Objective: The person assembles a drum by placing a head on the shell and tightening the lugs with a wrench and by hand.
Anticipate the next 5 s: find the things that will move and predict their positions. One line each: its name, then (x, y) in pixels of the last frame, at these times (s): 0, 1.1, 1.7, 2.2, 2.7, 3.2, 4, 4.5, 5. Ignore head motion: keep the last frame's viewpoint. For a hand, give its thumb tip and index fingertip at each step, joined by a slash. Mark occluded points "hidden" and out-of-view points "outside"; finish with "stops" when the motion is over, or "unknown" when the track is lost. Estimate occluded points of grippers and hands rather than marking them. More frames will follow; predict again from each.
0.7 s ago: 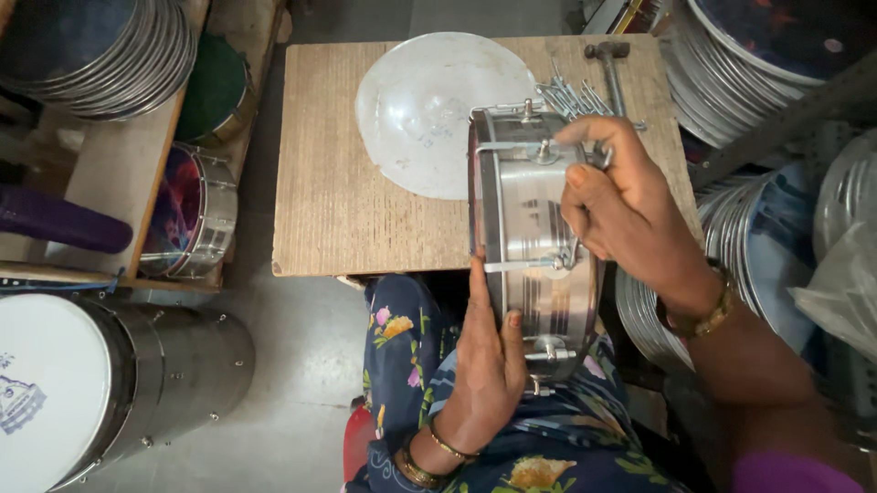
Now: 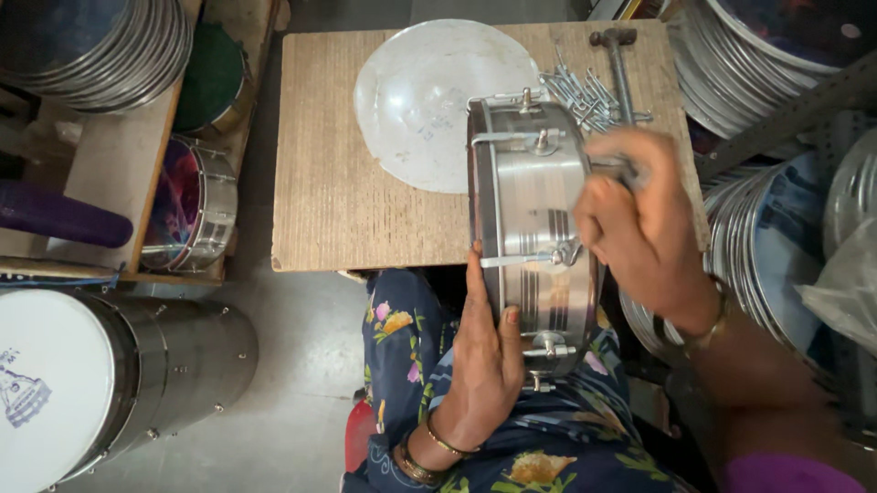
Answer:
steel snare drum: (536, 240) (538, 236) (540, 221) (539, 232) (536, 223) (540, 229) (518, 214) (520, 213) (520, 223)
small metal wrench: (600, 205) (584, 192) (613, 202) (639, 203) (607, 213) (648, 182) (585, 333) (591, 256) (588, 325)
left hand: (508, 307)/(467, 254) (508, 300)/(468, 246) (512, 291)/(472, 235) (508, 290)/(470, 235) (507, 287)/(467, 233) (503, 265)/(467, 207) (497, 238)/(453, 181) (502, 250)/(466, 197) (498, 243)/(458, 188)
right hand: (599, 186)/(592, 150) (589, 149)/(579, 117) (608, 187)/(611, 154) (639, 172)/(650, 131) (603, 201)/(612, 171) (653, 159)/(674, 120) (588, 365)/(611, 372) (589, 245)/(588, 206) (574, 346)/(589, 356)

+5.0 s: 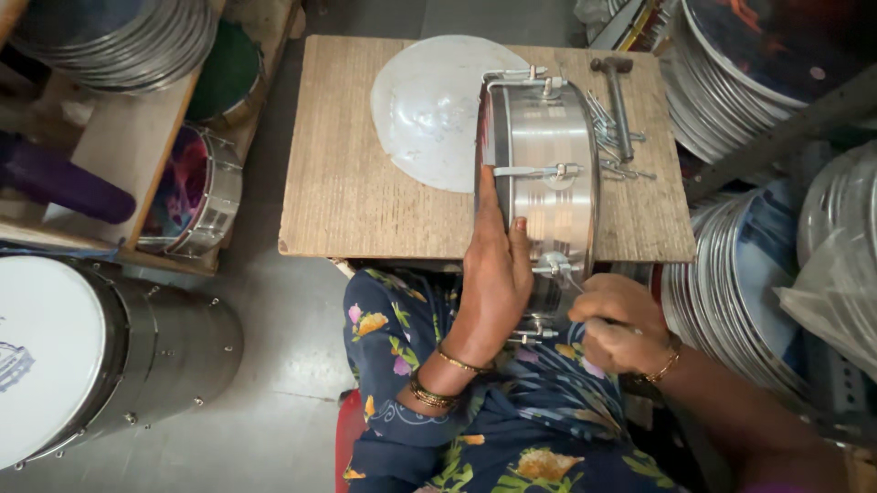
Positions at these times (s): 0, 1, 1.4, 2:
steel snare drum: (539, 203) (549, 222) (543, 216) (533, 204)
small metal wrench: (598, 304) (598, 295) (616, 247) (597, 285)
left hand: (516, 222)/(482, 166) (518, 241)/(483, 185) (518, 225)/(483, 170) (520, 207)/(484, 159)
right hand: (583, 324)/(598, 332) (595, 281)/(602, 264) (619, 231)/(632, 194) (612, 292)/(633, 297)

